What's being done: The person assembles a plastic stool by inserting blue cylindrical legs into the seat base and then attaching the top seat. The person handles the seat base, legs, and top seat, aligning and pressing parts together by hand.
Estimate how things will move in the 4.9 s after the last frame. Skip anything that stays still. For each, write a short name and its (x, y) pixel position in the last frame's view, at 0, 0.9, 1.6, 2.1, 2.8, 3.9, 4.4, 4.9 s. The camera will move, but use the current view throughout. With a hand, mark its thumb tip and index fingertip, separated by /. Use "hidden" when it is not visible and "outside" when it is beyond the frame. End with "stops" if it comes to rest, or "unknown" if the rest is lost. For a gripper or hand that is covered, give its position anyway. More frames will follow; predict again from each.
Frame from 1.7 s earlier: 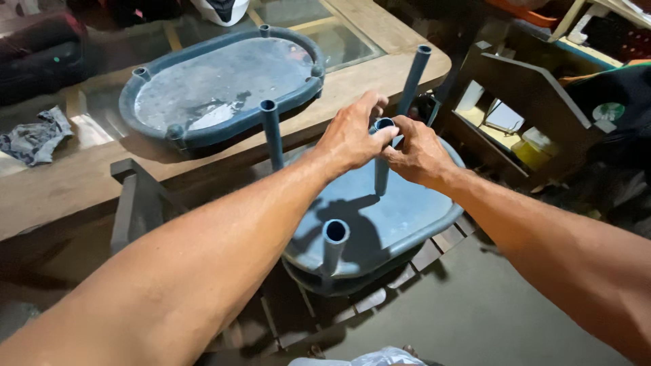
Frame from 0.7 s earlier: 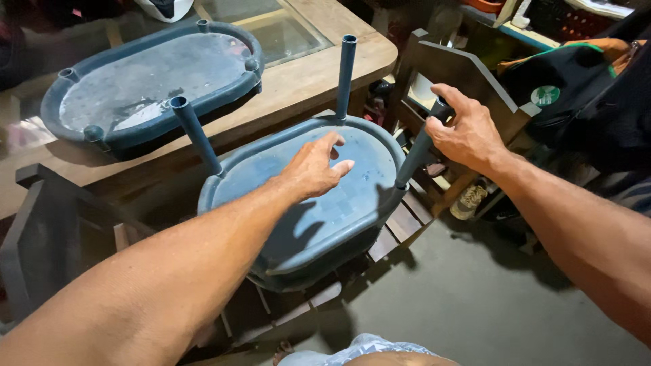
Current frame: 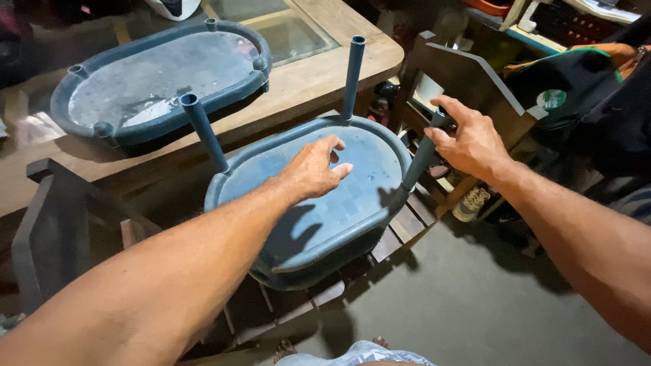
left hand: (349, 168)/(340, 147) (318, 184)/(309, 170) (316, 187)/(306, 176) (288, 189)/(275, 175) (284, 209)/(270, 195) (275, 181)/(248, 175) (267, 183)/(239, 183) (267, 182)/(246, 184)
right hand: (429, 133)/(435, 102) (423, 139)/(436, 113) (436, 72)/(454, 72) (417, 54)/(440, 51) (429, 48)/(445, 41) (396, 79)/(422, 119) (391, 72)/(419, 103) (388, 92)/(412, 114)

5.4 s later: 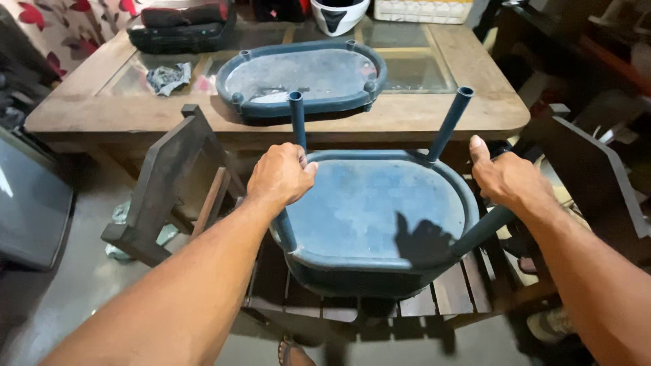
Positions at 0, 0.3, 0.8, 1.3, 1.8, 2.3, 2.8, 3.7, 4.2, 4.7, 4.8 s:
worn blue oval top seat with white patch: (301, 77) (301, 77) (301, 77) (301, 77) (301, 77) (301, 77) (301, 77) (294, 68) (290, 69) (299, 53) (306, 43)
left hand: (316, 167)/(303, 172) (315, 167)/(302, 174) (316, 165)/(304, 171) (316, 165)/(305, 170) (313, 165)/(302, 171) (313, 162)/(300, 170) (313, 159)/(302, 168) (273, 99)/(274, 107) (267, 83)/(274, 92) (268, 63)/(269, 68) (267, 55)/(268, 62)
right hand: (475, 140)/(488, 189) (475, 135)/(488, 189) (477, 139)/(489, 187) (471, 147)/(489, 193) (461, 159)/(486, 191) (484, 120)/(512, 151) (471, 133)/(485, 171) (469, 162)/(491, 176) (466, 163)/(491, 180) (470, 168)/(498, 179) (469, 166)/(498, 176)

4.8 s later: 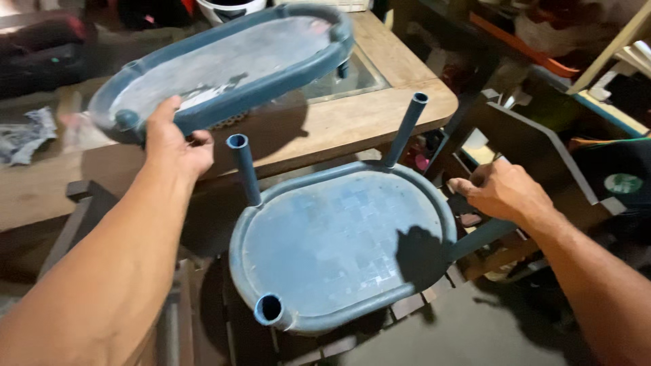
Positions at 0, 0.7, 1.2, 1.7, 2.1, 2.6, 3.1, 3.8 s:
worn blue oval top seat with white patch: (225, 69) (247, 95) (277, 95) (342, 130) (389, 156) (448, 212) (419, 211) (415, 190)
left hand: (174, 95)/(177, 100) (203, 116)/(202, 121) (202, 111)/(211, 121) (245, 141)/(248, 149) (270, 185)/(268, 183) (315, 266)/(307, 251) (301, 270)/(303, 257) (286, 237)/(297, 233)
right hand: (451, 184)/(477, 186) (439, 190)/(458, 189) (455, 101)/(448, 113) (482, 117)/(465, 121) (513, 126)/(504, 126) (575, 164)/(555, 155) (544, 169)/(533, 165) (569, 142)/(548, 138)

